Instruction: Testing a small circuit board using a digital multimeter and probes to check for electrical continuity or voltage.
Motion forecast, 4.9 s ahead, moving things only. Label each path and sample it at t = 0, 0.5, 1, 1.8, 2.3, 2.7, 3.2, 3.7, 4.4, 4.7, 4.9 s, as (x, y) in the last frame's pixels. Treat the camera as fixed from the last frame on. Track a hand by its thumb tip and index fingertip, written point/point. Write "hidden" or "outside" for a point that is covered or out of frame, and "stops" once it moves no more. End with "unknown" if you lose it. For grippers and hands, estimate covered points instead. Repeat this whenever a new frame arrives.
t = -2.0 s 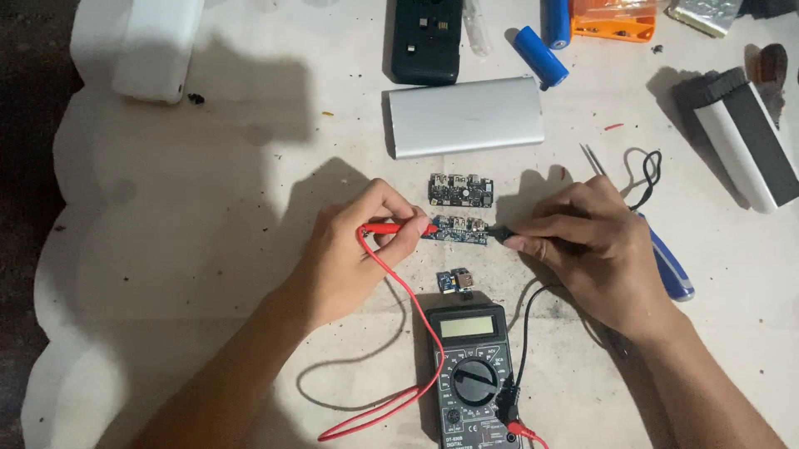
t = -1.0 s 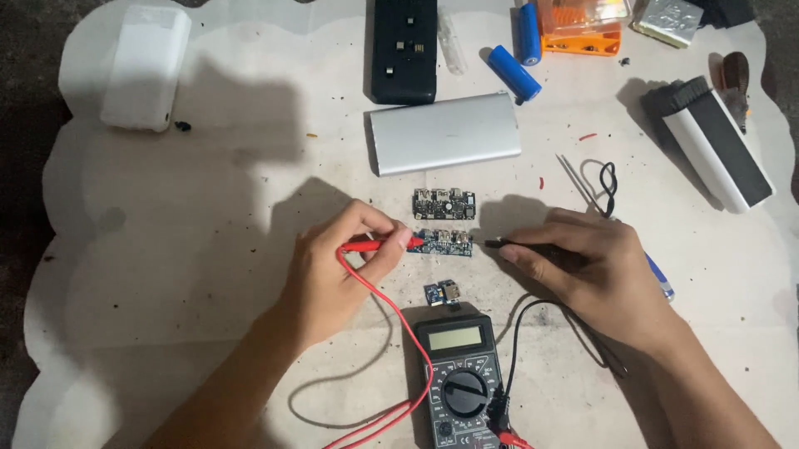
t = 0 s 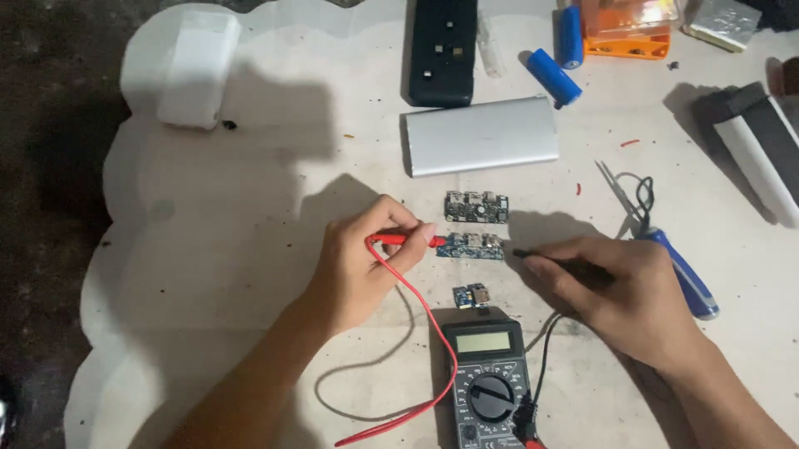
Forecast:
red multimeter probe: (404, 239) (404, 241) (406, 238) (406, 239) (410, 242) (409, 241) (406, 238) (408, 240) (409, 246) (421, 251) (420, 250)
left hand: (431, 233)/(412, 239) (429, 235)/(412, 241) (428, 232)/(412, 238) (430, 235)/(413, 238) (433, 234)/(419, 237) (434, 234)/(419, 240) (431, 231)/(417, 237) (434, 234)/(418, 240) (433, 236)/(418, 244) (443, 245)/(429, 248) (444, 245)/(428, 248)

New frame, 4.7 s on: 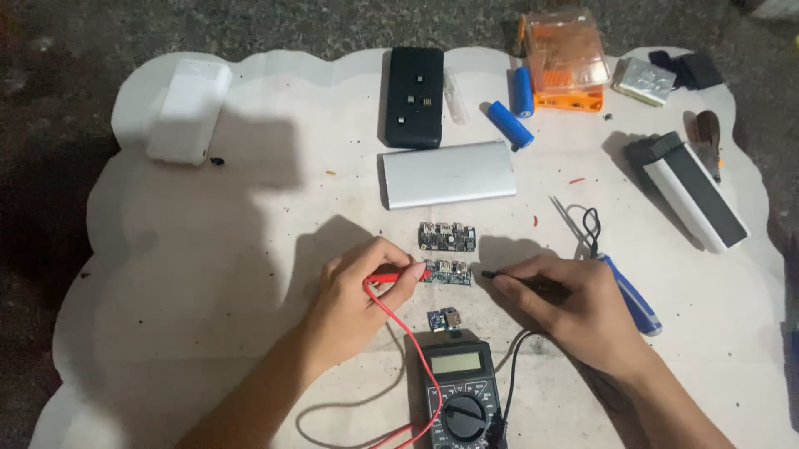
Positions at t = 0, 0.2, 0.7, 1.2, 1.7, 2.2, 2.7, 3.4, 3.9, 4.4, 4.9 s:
red multimeter probe: (397, 277) (396, 276) (382, 265) (381, 266) (395, 272) (398, 274) (413, 281) (404, 275) (396, 267) (397, 271) (390, 267)
black multimeter probe: (524, 282) (523, 283) (520, 282) (518, 281) (512, 282) (519, 267) (516, 268) (519, 268) (520, 268) (510, 274) (509, 273)
left hand: (417, 271)/(404, 274) (419, 271)/(403, 275) (405, 261)/(396, 264) (405, 261)/(395, 271) (419, 271)/(410, 271) (424, 274)/(417, 272) (443, 285)/(438, 275) (429, 276)/(427, 266) (417, 268)/(418, 271) (417, 268)/(419, 270) (409, 263)/(404, 270)
right hand: (503, 286)/(501, 287) (501, 286)/(500, 288) (500, 286)/(496, 279) (501, 286)/(492, 277) (509, 292)/(483, 277) (502, 265)/(494, 272) (499, 266)/(486, 283) (499, 266)/(492, 278) (501, 266)/(495, 277) (492, 272)/(484, 275) (490, 273)/(479, 276)

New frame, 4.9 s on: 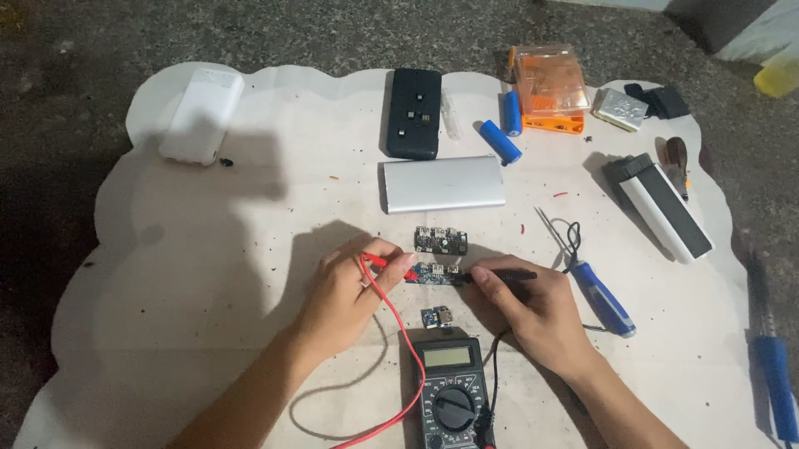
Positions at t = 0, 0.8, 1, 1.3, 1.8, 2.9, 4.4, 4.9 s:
black multimeter probe: (498, 274) (482, 257) (481, 256) (478, 259) (483, 259) (480, 262) (469, 271) (499, 258)
right hand: (481, 274)/(470, 277) (466, 250)/(450, 265) (463, 252)/(449, 267) (460, 252)/(450, 268) (464, 257)/(452, 266) (459, 260)/(449, 274) (449, 270)/(439, 272) (481, 249)/(467, 262)

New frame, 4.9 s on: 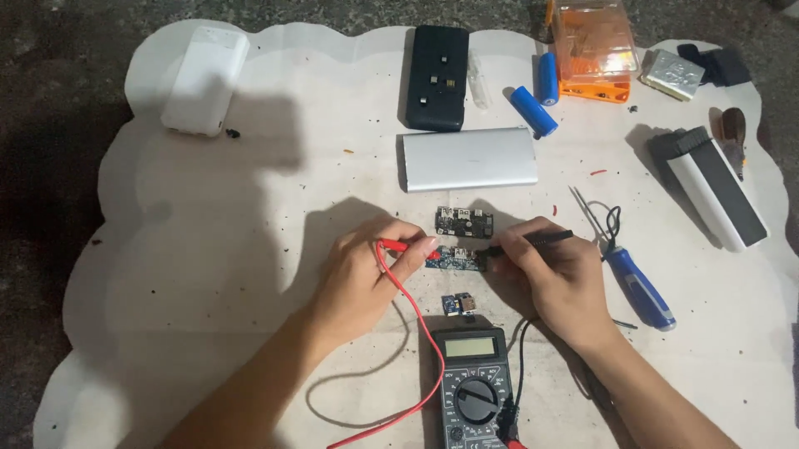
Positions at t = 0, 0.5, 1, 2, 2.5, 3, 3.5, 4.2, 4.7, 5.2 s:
red multimeter probe: (407, 248) (416, 252) (417, 251) (419, 252) (419, 253) (393, 240) stops
black multimeter probe: (528, 243) (527, 242) (525, 243) (524, 244) (523, 244) (523, 244) (519, 249) (487, 262) stops
left hand: (429, 244)/(425, 245) (441, 249)/(439, 247) (443, 247)/(441, 243) (444, 250)/(444, 244) (444, 250)/(447, 244) (414, 232)/(411, 241) (411, 232)/(408, 242) (411, 228)/(407, 240) (414, 227)/(408, 240) (418, 233)/(411, 240)
right hand: (508, 233)/(492, 246) (509, 233)/(493, 247) (506, 234)/(494, 242) (501, 238)/(489, 247) (500, 238)/(490, 247) (497, 243)/(487, 252) (494, 240)/(483, 251) (464, 263)/(452, 252) stops

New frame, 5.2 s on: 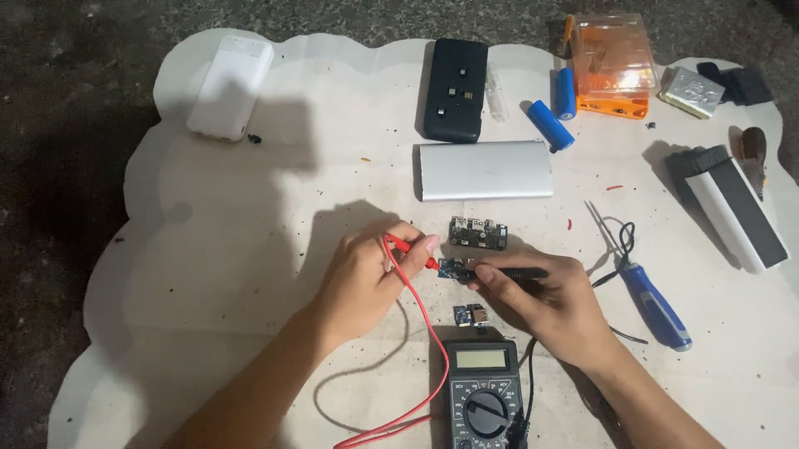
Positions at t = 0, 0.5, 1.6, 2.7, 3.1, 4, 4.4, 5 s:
red multimeter probe: (411, 251) (411, 254) (419, 259) (419, 259) (419, 259) (414, 258) (421, 256) (431, 260)
black multimeter probe: (504, 273) (507, 273) (531, 260) (519, 267) (516, 267) (546, 251) (544, 251) (537, 255)
left hand: (433, 242)/(426, 249) (435, 244)/(428, 253) (442, 253)/(435, 261) (441, 253)/(436, 259) (442, 252)/(436, 257) (436, 251)/(430, 258) (442, 253)/(440, 258) (453, 259)/(455, 255)
right hand: (481, 272)/(466, 266) (481, 271)/(469, 271) (503, 256)/(491, 268) (495, 260)/(481, 269) (494, 261)/(480, 266) (532, 241)/(515, 257) (525, 243)/(509, 254) (519, 238)/(504, 259)

